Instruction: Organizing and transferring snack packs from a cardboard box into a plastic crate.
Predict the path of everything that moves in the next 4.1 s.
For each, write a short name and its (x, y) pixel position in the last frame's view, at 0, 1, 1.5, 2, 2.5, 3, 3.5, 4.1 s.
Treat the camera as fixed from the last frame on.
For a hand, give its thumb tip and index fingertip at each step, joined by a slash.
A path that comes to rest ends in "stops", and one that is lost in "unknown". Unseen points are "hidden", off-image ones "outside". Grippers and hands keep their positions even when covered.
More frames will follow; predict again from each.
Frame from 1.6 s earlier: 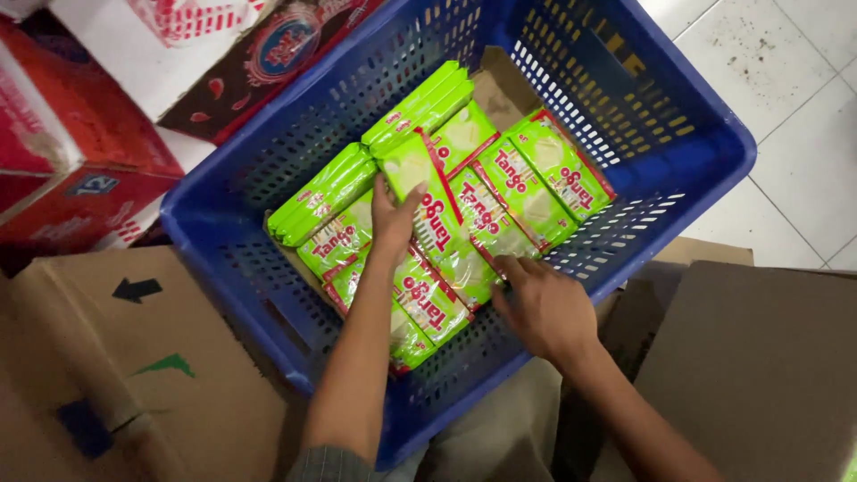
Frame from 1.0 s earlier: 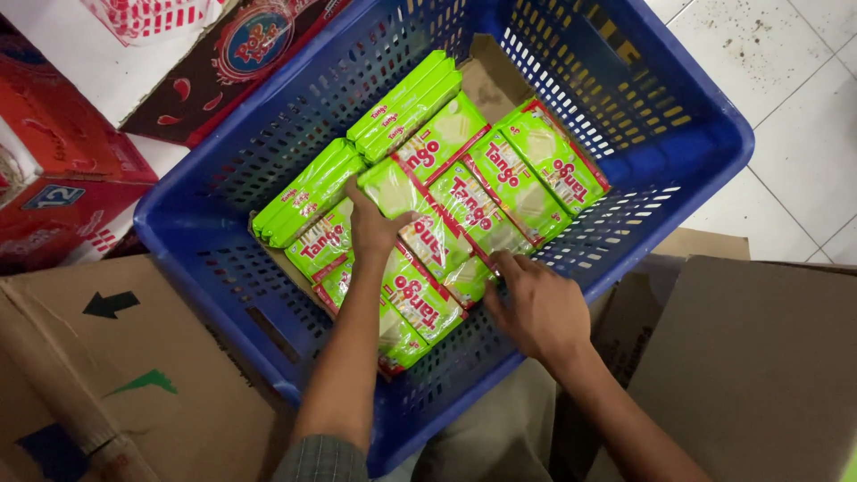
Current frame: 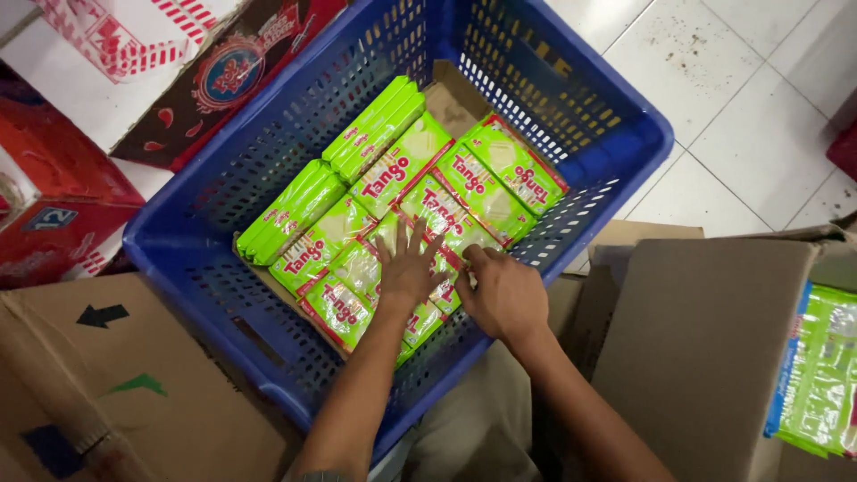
green Tango wafer pack: (820, 368) (820, 368) (824, 372) (818, 378) outside (578, 257) (396, 171) (425, 200)
left hand: (449, 273)/(441, 237) outside (851, 442)/outside (852, 444)/outside outside (595, 237)/(563, 201) (395, 163)/(330, 153) (419, 188)/(385, 153)
right hand: (457, 277)/(469, 267) outside (819, 421)/outside (829, 429)/(837, 411) outside (616, 399)/(619, 341) (493, 274)/(498, 250) (485, 266)/(495, 246)

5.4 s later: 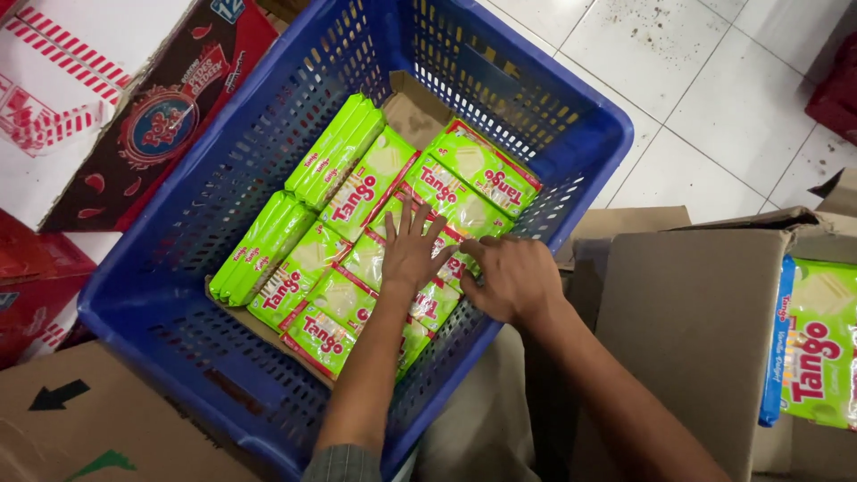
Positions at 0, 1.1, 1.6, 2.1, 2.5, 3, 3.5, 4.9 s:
green Tango wafer pack: (820, 345) (820, 345) (811, 347) (801, 353) outside (769, 387) (504, 244) (447, 196)
left hand: (458, 246)/(443, 222) outside (855, 450)/outside (841, 442)/(853, 402) outside outside/(853, 356) (485, 231)/(430, 181) (421, 198)/(408, 162)
right hand: (462, 274)/(467, 254) outside (809, 403)/outside (810, 396)/(805, 378) outside outside (606, 323)/(613, 270) (487, 204)/(488, 187)

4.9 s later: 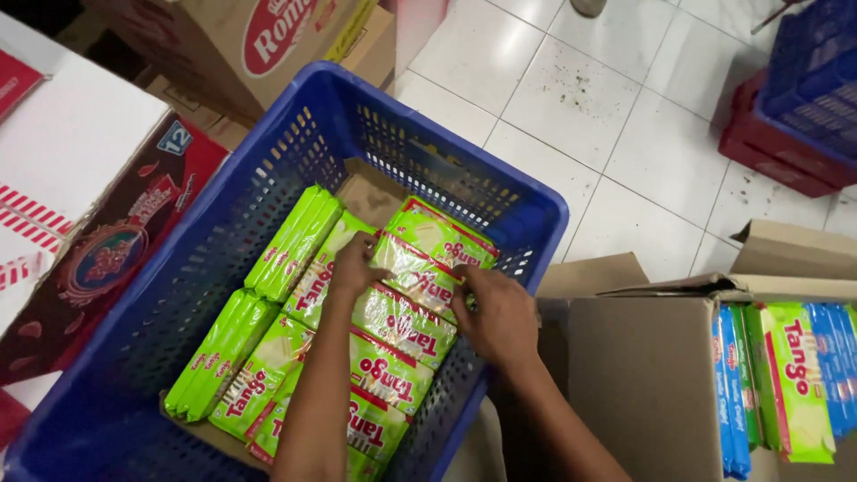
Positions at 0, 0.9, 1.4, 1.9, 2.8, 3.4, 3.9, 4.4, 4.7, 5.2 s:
green Tango wafer pack: (795, 379) (795, 379) (795, 379) (789, 382) (848, 421) outside (486, 410) (345, 234) (360, 197) (413, 210)
left hand: (391, 277)/(376, 244) (461, 318)/(463, 299) (612, 367)/(686, 281) outside/(791, 455) outside outside/(780, 413) (417, 349)/(310, 329) (320, 226)/(257, 228) (334, 191)/(290, 185) (393, 214)/(364, 194)
right hand: (455, 292)/(454, 275) (460, 311)/(463, 306) outside (818, 470)/(826, 444) (836, 462)/outside outside (552, 455)/(593, 372) (485, 313)/(493, 295) (468, 317)/(480, 298) (469, 309)/(482, 296)

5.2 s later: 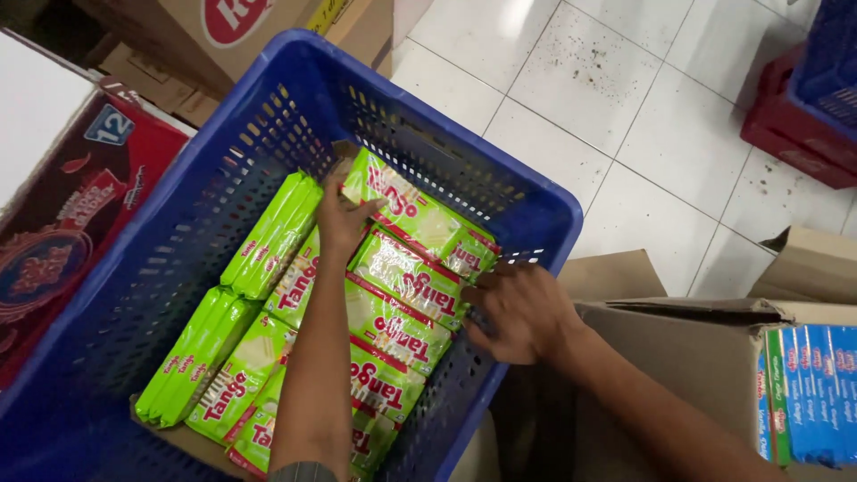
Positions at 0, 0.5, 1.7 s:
green Tango wafer pack: (403, 205) (446, 234) (470, 272)
left hand: (383, 205)/(351, 182) (416, 244)/(395, 210) (479, 284)/(497, 256)
right hand: (461, 327)/(477, 310) (462, 322)/(480, 307) (482, 347)/(467, 312)

